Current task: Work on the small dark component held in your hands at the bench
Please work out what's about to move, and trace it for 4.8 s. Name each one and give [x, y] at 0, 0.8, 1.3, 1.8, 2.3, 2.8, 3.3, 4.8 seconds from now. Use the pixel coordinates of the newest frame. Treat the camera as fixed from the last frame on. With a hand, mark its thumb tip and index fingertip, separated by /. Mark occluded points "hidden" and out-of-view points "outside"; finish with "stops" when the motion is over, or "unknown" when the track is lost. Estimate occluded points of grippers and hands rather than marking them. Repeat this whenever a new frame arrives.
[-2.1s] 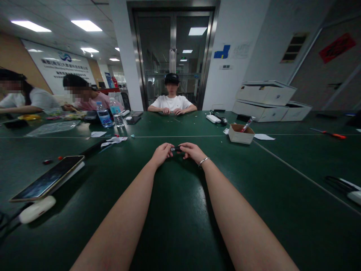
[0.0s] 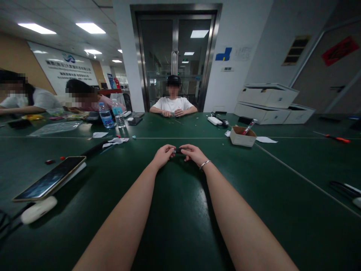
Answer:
left hand: [174, 149]/[176, 148] [176, 151]/[174, 149] [176, 151]/[174, 149] [176, 151]/[174, 149] [175, 150]/[174, 148] [176, 151]/[175, 148] [175, 150]/[174, 148] [170, 145]/[171, 155]

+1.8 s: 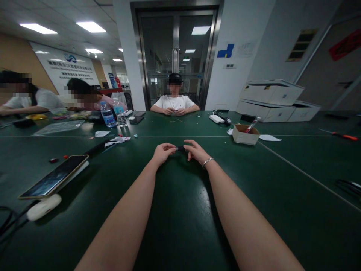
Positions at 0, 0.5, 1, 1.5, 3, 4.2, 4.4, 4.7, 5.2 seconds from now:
left hand: [177, 149]/[176, 147] [177, 149]/[176, 147] [178, 150]/[176, 147] [177, 148]/[176, 147] [171, 144]/[173, 153] [176, 148]/[175, 148] stops

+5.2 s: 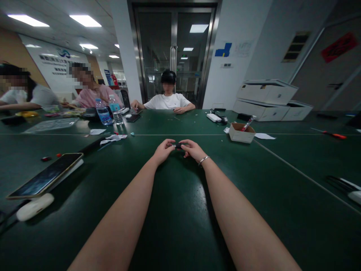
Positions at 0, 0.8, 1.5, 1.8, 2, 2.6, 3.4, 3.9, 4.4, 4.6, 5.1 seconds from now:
right hand: [180, 147]/[179, 143] [180, 147]/[179, 143] [179, 147]/[179, 144] [180, 148]/[179, 143] [180, 148]/[179, 143] [180, 148]/[180, 141] [181, 146]/[182, 138] [181, 144]/[181, 142] [180, 145]/[180, 142] [181, 145]/[182, 137] [181, 146]/[182, 138]

